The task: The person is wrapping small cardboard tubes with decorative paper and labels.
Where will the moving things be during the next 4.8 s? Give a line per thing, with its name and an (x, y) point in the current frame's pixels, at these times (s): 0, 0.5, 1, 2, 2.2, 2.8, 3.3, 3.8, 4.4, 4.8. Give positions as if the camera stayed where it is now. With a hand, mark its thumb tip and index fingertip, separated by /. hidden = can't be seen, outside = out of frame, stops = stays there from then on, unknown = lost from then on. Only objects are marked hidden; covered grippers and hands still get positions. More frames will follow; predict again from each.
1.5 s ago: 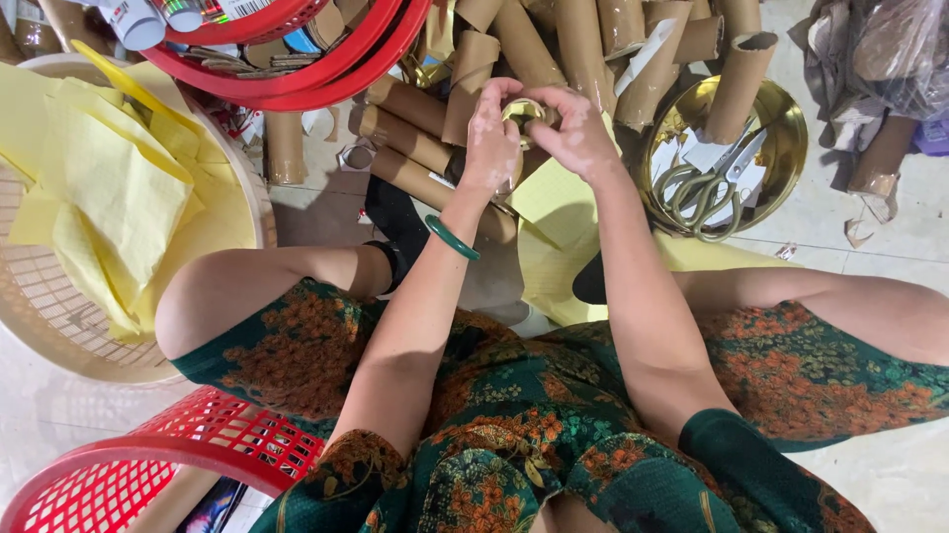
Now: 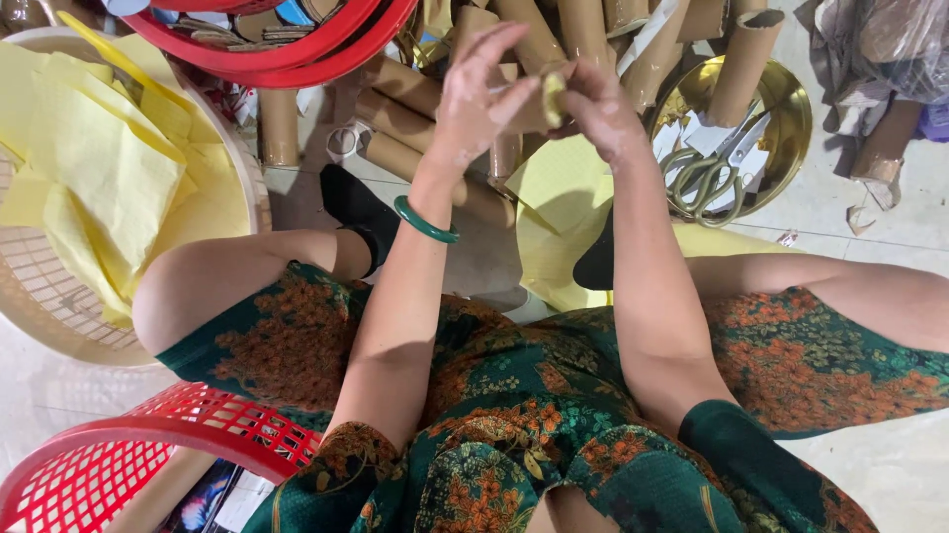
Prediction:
cardboard tube with barcode label and yellow paper end: (528, 105) (473, 151) (494, 136) (405, 210) stops
small yellow paper sheet: (562, 185) (562, 185) (562, 185) (562, 185) (559, 172) (567, 106) (584, 169) stops
rolled white label with barcode and shiny stripe: hidden hidden hidden hidden hidden hidden hidden (513, 65) (516, 72) (535, 111)
left hand: (533, 80)/(522, 23) (426, 23)/outside (438, 56)/(482, 59) (459, 62)/(493, 67) (477, 65)/(506, 71) outside unknown
right hand: (557, 98)/(550, 82) (528, 147)/(525, 134) (543, 134)/(547, 124) (572, 120)/(560, 106) (568, 132)/(548, 120) (589, 86)/(602, 48) (574, 105)/(593, 62) (535, 80)/(542, 54) (524, 107)/(533, 99) (586, 77)/(597, 72)

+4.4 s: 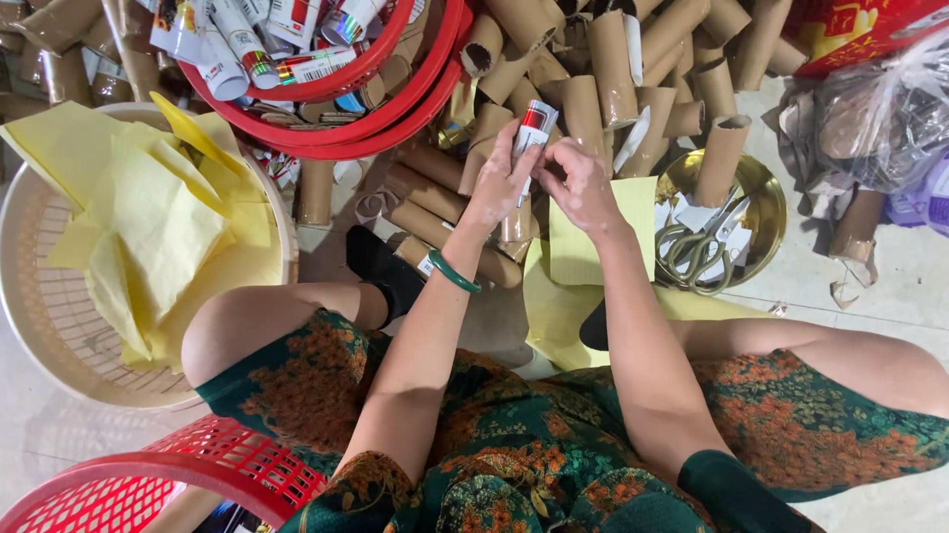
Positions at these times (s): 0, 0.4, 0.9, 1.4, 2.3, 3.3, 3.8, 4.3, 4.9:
rolled white label with barcode and shiny stripe: (531, 141) (547, 173) (506, 152) (523, 158) (500, 150) (365, 104) (358, 106) (520, 119) (577, 177)
small red basket of rolled labels: (286, 30) (286, 30) (286, 30) (286, 30) (286, 30) (286, 30) (274, 26) (482, 19) (624, 89)
left hand: (534, 149)/(518, 120) (556, 186)/(530, 149) (512, 149)/(514, 141) (521, 152)/(530, 144) (505, 140)/(503, 126) (375, 107)/(357, 86) (367, 109)/(352, 92) (524, 128)/(519, 100) (586, 180)/(587, 162)
right hand: (538, 171)/(547, 164) (593, 147)/(602, 143) (592, 154)/(596, 151) (641, 140)/(643, 138) (574, 147)/(572, 141) (387, 36)/(378, 26) (377, 25)/outside (572, 46)/(603, 12) (630, 161)/(655, 162)

